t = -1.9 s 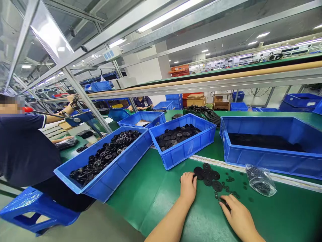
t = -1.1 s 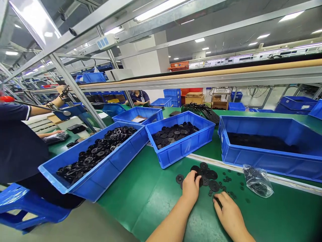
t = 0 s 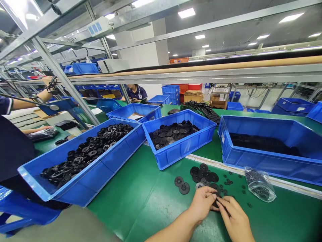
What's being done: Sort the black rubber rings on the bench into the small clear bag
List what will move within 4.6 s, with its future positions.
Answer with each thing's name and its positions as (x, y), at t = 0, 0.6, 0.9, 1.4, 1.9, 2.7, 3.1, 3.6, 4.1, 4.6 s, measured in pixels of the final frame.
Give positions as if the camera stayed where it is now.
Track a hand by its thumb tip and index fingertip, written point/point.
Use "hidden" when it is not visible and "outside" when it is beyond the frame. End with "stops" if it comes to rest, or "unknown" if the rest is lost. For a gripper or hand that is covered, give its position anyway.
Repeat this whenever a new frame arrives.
stack of black plastic discs: (215, 199) (202, 179) (194, 179) (200, 184) (207, 189) (213, 204) (208, 191) (204, 185) (201, 181) (203, 186)
bunch of small black rubber rings: (223, 204) (247, 202) (255, 209) (250, 205) (243, 199) hidden hidden (233, 202) (228, 202) (227, 201)
left hand: (219, 195)/(217, 194) (206, 180)/(200, 177) (197, 179)/(193, 175) (204, 197)/(201, 186) (213, 186)/(209, 189) (221, 205)/(223, 209) (212, 187)/(211, 191) (208, 187)/(205, 180) (204, 185)/(204, 180) (207, 177)/(205, 180)
right hand: (220, 204)/(216, 200) (241, 199)/(243, 203) (249, 210)/(251, 206) (244, 203)/(245, 203) (238, 199)/(238, 197) unknown

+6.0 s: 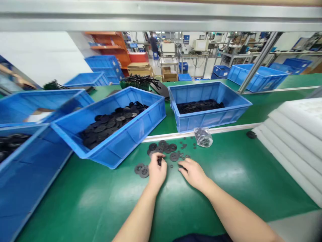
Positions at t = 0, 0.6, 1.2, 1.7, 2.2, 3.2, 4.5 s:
stack of black plastic discs: (160, 161) (166, 160) (173, 167) (151, 158) (154, 157) (174, 167) (168, 166)
left hand: (165, 158)/(164, 156) (169, 157)/(170, 160) (180, 166)/(177, 163) (152, 152)/(149, 155) (159, 158)/(153, 152) (180, 165)/(175, 165) (171, 158)/(169, 157)
right hand: (181, 168)/(178, 165) (183, 165)/(181, 166) (179, 169)/(177, 165) (176, 173)/(173, 165) (175, 173)/(175, 174) (179, 165)/(175, 163) (176, 169)/(175, 168)

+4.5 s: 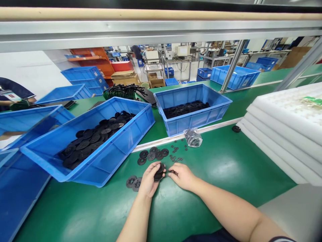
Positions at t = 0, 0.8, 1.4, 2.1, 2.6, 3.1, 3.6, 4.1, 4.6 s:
stack of black plastic discs: hidden hidden hidden (148, 164) (153, 168) (163, 173) (167, 174) (167, 172) (140, 166)
bunch of small black rubber rings: (173, 172) (175, 172) (178, 163) (180, 160) (175, 167) (176, 166) (172, 172) (177, 167) (181, 162)
left hand: (161, 164)/(160, 163) (96, 142)/(75, 135) (145, 179)/(139, 170) (154, 161)/(152, 162) (157, 164)/(159, 164) (165, 167)/(165, 165) (168, 167)/(170, 166) (170, 170)/(170, 167) (145, 162)/(140, 163)
right hand: (169, 175)/(167, 173) (169, 172)/(169, 173) (173, 166)/(174, 160) (182, 161)/(180, 161) (171, 168)/(170, 167) (173, 167)/(170, 166) (170, 173)/(167, 173) (168, 174)/(165, 172) (178, 163)/(176, 156)

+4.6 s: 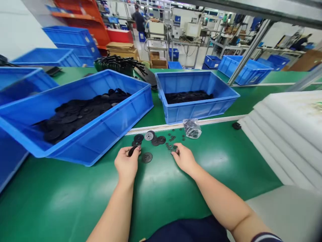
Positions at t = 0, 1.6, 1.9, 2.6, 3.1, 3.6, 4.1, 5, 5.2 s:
stack of black plastic discs: (133, 151) (156, 156) (117, 156) (141, 159) (147, 156) (159, 164) (155, 161) (133, 145) (137, 151)
black plastic disc: (124, 160) (124, 160) (124, 160) (145, 157) hidden hidden hidden hidden hidden
black plastic disc: (147, 157) (156, 155) hidden hidden hidden hidden hidden hidden hidden
bunch of small black rubber rings: (177, 151) (170, 157) (176, 150) (172, 151) (170, 153) (170, 155) (170, 158) (168, 155) (168, 155)
left hand: (138, 147)/(134, 147) (160, 153)/(160, 155) (123, 151)/(123, 146) (147, 160)/(143, 155) (156, 154)/(148, 157) (161, 155)/(163, 163) (158, 153)/(159, 157) (139, 144)/(134, 142) (142, 150)/(135, 149)
right hand: (173, 152)/(172, 145) (166, 158)/(164, 157) (174, 151)/(173, 147) (172, 152)/(171, 151) (167, 154)/(166, 153) (162, 159)/(158, 158) (165, 157)/(163, 154) stops

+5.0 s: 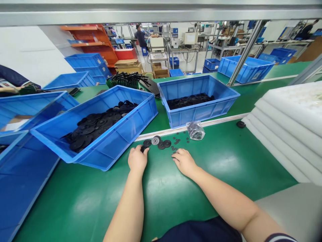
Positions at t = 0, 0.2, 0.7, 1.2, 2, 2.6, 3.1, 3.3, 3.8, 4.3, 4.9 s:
stack of black plastic discs: (142, 149) (146, 155) (160, 158) (166, 159) (139, 152) (148, 155) (164, 160) (165, 160) (156, 159) (155, 157) (161, 160)
left hand: (148, 148)/(143, 147) (151, 154)/(145, 153) (163, 151)/(163, 152) (172, 158)/(172, 156) (145, 148)/(143, 146) (153, 152)/(148, 152) (171, 156)/(168, 155) (171, 158)/(170, 158) (161, 154)/(158, 154) (159, 151)/(158, 150) (163, 152)/(165, 153)
right hand: (174, 159)/(171, 158) (174, 159)/(171, 156) (174, 157)/(173, 157) (171, 160)/(168, 162) (177, 153)/(176, 148) (177, 155)/(176, 154) (170, 159)/(170, 156) (171, 161)/(169, 162) (174, 157)/(172, 154) (175, 156)/(173, 155) (165, 171)/(162, 158)

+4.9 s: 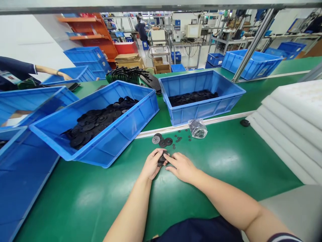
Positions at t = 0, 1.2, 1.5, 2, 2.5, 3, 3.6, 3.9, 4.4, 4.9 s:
stack of black plastic discs: (162, 158) (168, 159) (163, 158) (150, 149) (94, 118) hidden hidden hidden hidden hidden
black plastic disc: (156, 139) (156, 139) (156, 139) (156, 139) (156, 139) (163, 147) (173, 157) (171, 155) (154, 151) (149, 143)
left hand: (165, 150)/(166, 151) (174, 159)/(173, 155) (169, 155)/(167, 152) (154, 145)/(151, 143) (106, 115)/(97, 113) (167, 148)/(163, 140) (168, 152)/(170, 151) (172, 156)/(170, 152) (154, 148)/(152, 148) (153, 140)/(150, 140)
right hand: (166, 169)/(163, 156) (172, 160)/(172, 161) (175, 155)/(176, 153) (175, 156)/(174, 154) (176, 156)/(175, 156) (177, 155)/(176, 155) (173, 158)/(172, 157) (173, 157)/(171, 157) (176, 154)/(174, 148) (175, 155)/(174, 150)

